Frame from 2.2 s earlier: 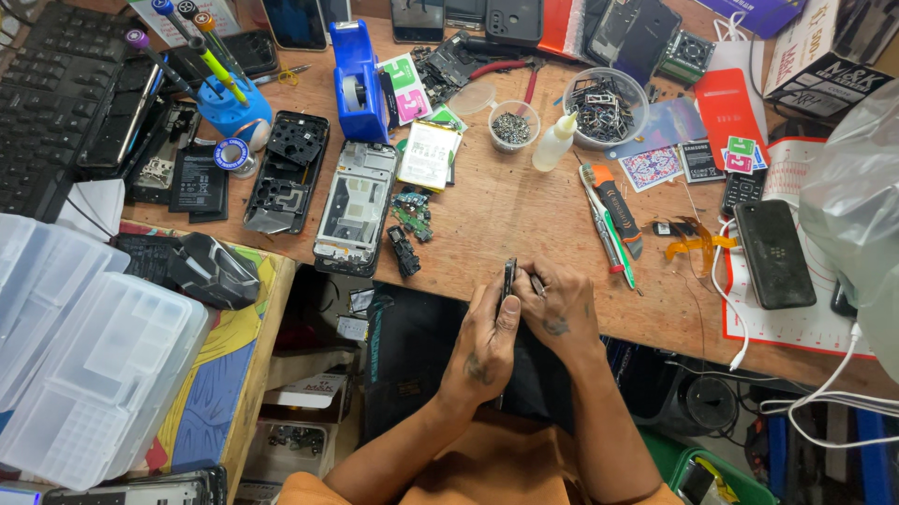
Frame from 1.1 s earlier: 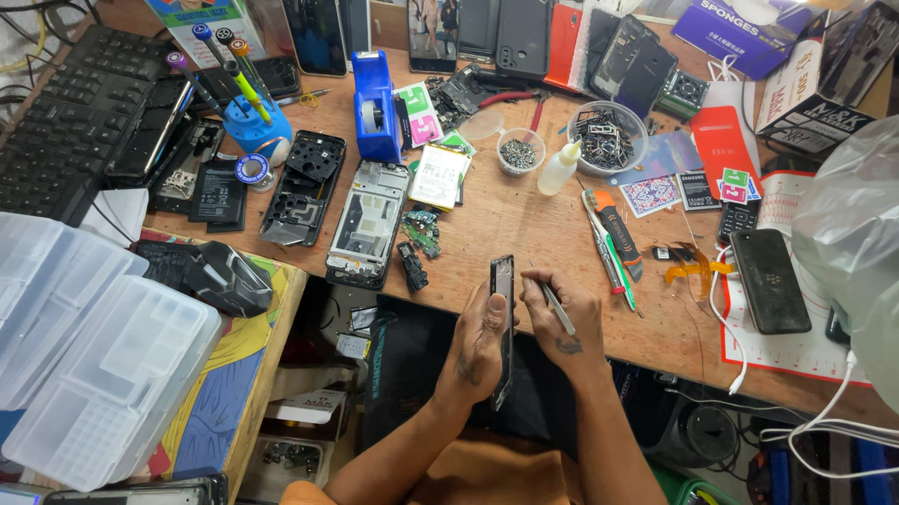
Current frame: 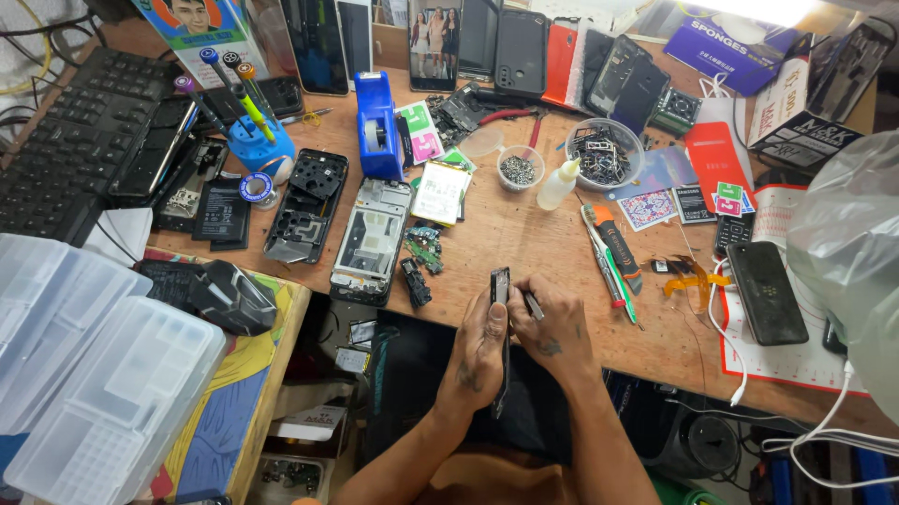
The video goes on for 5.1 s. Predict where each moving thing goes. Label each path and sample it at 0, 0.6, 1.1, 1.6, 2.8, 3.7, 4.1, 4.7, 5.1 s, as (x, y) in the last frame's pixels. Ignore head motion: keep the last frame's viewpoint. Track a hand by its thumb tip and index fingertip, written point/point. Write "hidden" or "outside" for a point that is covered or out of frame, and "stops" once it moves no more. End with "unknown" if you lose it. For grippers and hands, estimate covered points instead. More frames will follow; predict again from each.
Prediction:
silver and black phone frame: (503, 337) (501, 299) (509, 319) (508, 304) (504, 338) (518, 318) (517, 318) stops
metal tweezers: (532, 304) (542, 302) (547, 290) (546, 293) (571, 311) (545, 314) (542, 307) stops
left hand: (497, 302)/(516, 291) (509, 307)/(499, 270) (530, 321)/(509, 280) (516, 316)/(507, 277) (495, 305)/(510, 292) (525, 322)/(524, 290) (530, 325)/(516, 292) stops
right hand: (513, 292)/(518, 291) (512, 283)/(515, 282) (514, 288)/(528, 293) (518, 283)/(523, 287) (534, 295)/(536, 295) (526, 290)/(528, 285) (526, 289)/(529, 289) stops

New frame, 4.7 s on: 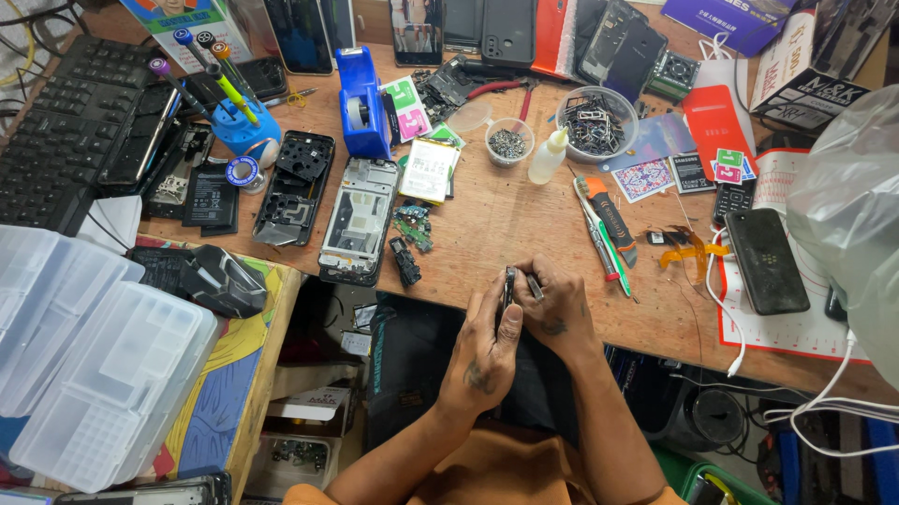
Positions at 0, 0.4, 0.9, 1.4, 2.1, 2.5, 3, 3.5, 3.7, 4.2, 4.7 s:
silver and black phone frame: (504, 303) (502, 303) (497, 295) (493, 329) (495, 329) (486, 324) (486, 333) (498, 338) (499, 338) (495, 336) (477, 323)
metal tweezers: (534, 286) (536, 284) (536, 282) (535, 284) (551, 284) (566, 292) (543, 289) (525, 295) (524, 295) (535, 296) (522, 272)
left hand: (515, 306)/(504, 274) (514, 304)/(501, 272) (505, 301)/(497, 268) (486, 291)/(510, 297) (471, 286)/(508, 300) (455, 279)/(505, 300) (454, 286)/(509, 307) (487, 295)/(506, 323) (489, 296)/(506, 321) (477, 294)/(510, 309) (438, 278)/(496, 298)
right hand: (517, 271)/(519, 271) (516, 271)/(517, 273) (510, 264)/(517, 270) (507, 268)/(515, 267) (522, 267)/(522, 267) (545, 286)/(539, 286) (520, 270)/(520, 263) (508, 273)/(514, 266) (508, 269)/(514, 266) (512, 269)/(517, 265) (530, 286)/(518, 262)

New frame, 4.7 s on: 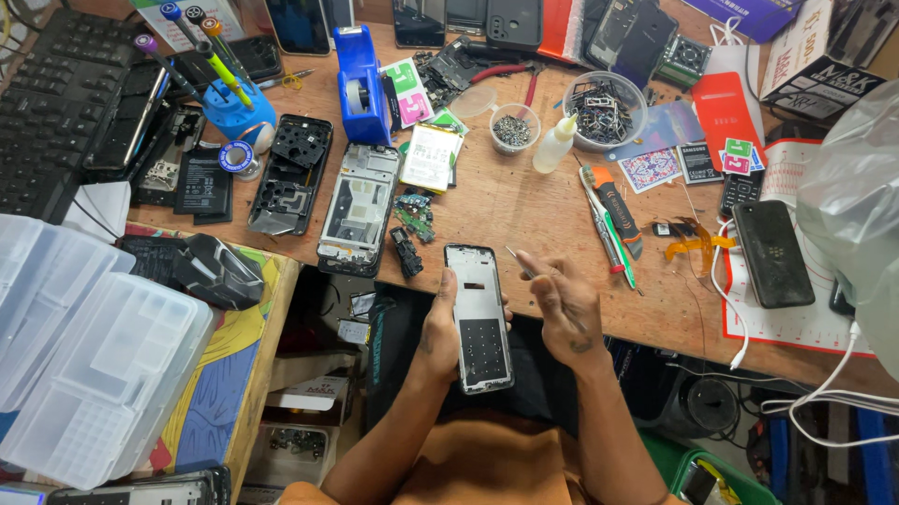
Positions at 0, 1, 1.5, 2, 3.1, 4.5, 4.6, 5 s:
silver and black phone frame: (479, 317) (475, 318) (479, 322) (485, 325) (480, 334) (445, 298) (453, 298) (465, 299)
metal tweezers: (527, 265) (531, 305) (534, 298) (534, 301) (535, 287) (567, 302) (549, 311) (546, 319)
left hand: (440, 271)/(499, 291) (433, 272)/(495, 280) (433, 278)/(498, 282) (445, 288)/(499, 282) (434, 287)/(500, 288) (396, 259)/(462, 257) (409, 258)/(469, 258) (432, 256)/(484, 273)
right hand: (535, 280)/(522, 255) (503, 286)/(497, 264) (521, 284)/(515, 266) (516, 285)/(512, 269) (541, 290)/(521, 271) (535, 284)/(533, 271) (526, 293)/(526, 272) (546, 288)/(546, 263)

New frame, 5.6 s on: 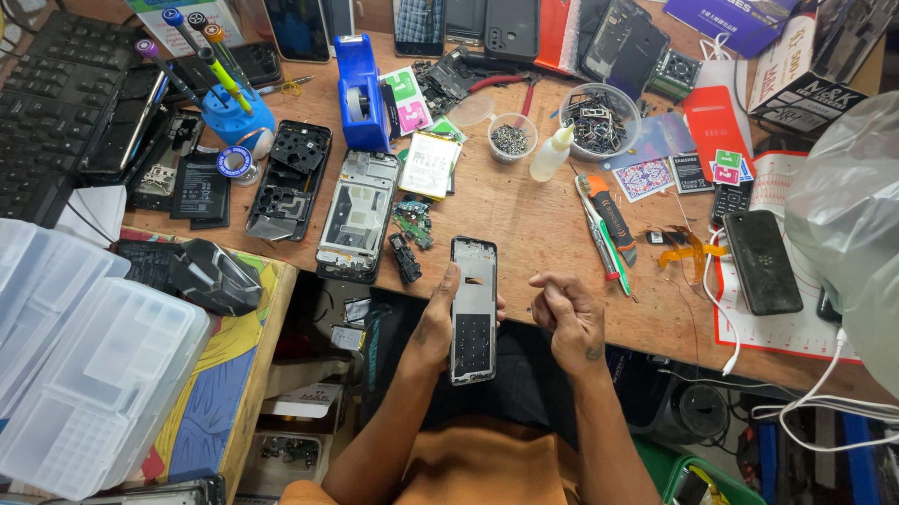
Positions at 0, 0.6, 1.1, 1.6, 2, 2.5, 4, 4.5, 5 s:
silver and black phone frame: (473, 310) (477, 319) (513, 327) (452, 323) (453, 315) (450, 289) (448, 287) (450, 292) (448, 284)
metal tweezers: (542, 290) (546, 291) hidden hidden hidden (536, 263) (541, 331) (544, 335) (537, 333)
left hand: (446, 266)/(493, 284) (451, 272)/(500, 287) (472, 288)/(506, 291) (494, 320)/(481, 265) (494, 312)/(473, 260) (478, 295)/(462, 253) (478, 292)/(475, 256) (478, 296)/(471, 263) (479, 299)/(474, 293)
right hand: (552, 287)/(536, 282) (538, 286)/(525, 279) (562, 272)/(558, 284) (517, 297)/(506, 318) (531, 279)/(518, 307) (538, 280)/(551, 244) (533, 318)/(533, 315) stops

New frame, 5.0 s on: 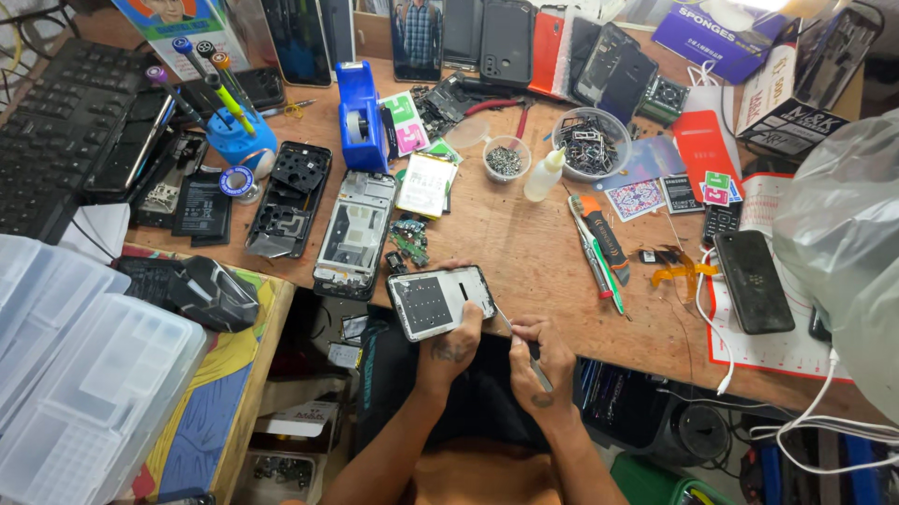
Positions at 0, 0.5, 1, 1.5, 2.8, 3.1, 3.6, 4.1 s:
metal tweezers: (527, 351) (516, 346) (505, 337) (525, 344) (505, 327) (502, 323) (505, 326) (508, 306)
left hand: (471, 317)/(466, 311) (467, 308)/(459, 278) (464, 307)/(463, 282) (469, 309)/(451, 275) stops
right hand: (521, 335)/(521, 330) (509, 330)/(511, 323) (496, 323)/(499, 317) (515, 335)/(515, 327) (493, 317)/(498, 310) (491, 315)/(495, 309) (491, 313)/(494, 311) (501, 308)/(504, 305)

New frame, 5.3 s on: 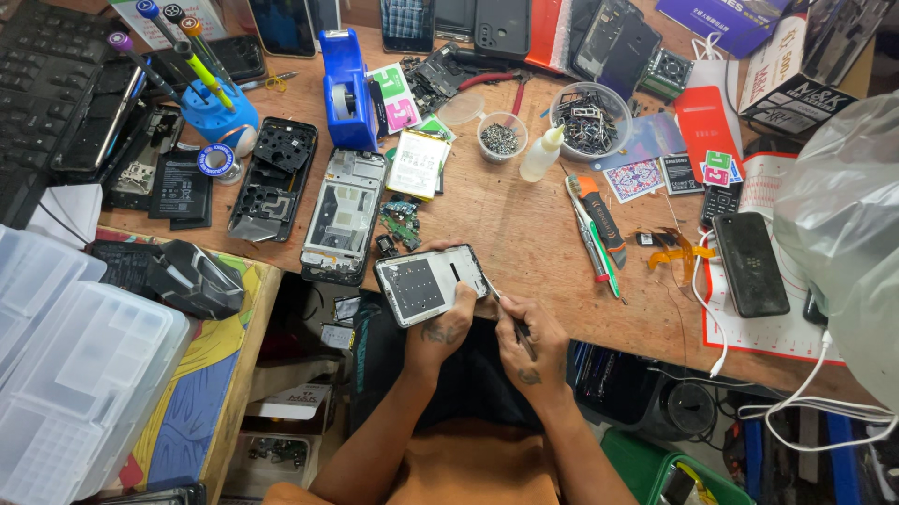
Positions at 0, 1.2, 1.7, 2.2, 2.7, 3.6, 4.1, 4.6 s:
metal tweezers: (513, 320) (501, 303) (506, 287) (517, 318) (514, 303) (507, 306) (517, 335) (514, 319)
left hand: (463, 287)/(448, 250) (465, 280)/(448, 244) (467, 288)/(464, 266) (462, 290)/(451, 258) (468, 300)/(453, 261) (466, 296)/(460, 264) (468, 291)/(468, 265) (467, 293)/(453, 261)
right hand: (502, 309)/(505, 302) (486, 293)/(489, 286) (496, 285)/(501, 279) (507, 306)/(510, 298) (507, 296)/(508, 287) (497, 296)/(502, 292) (508, 325)/(512, 320) (504, 310)/(508, 304)

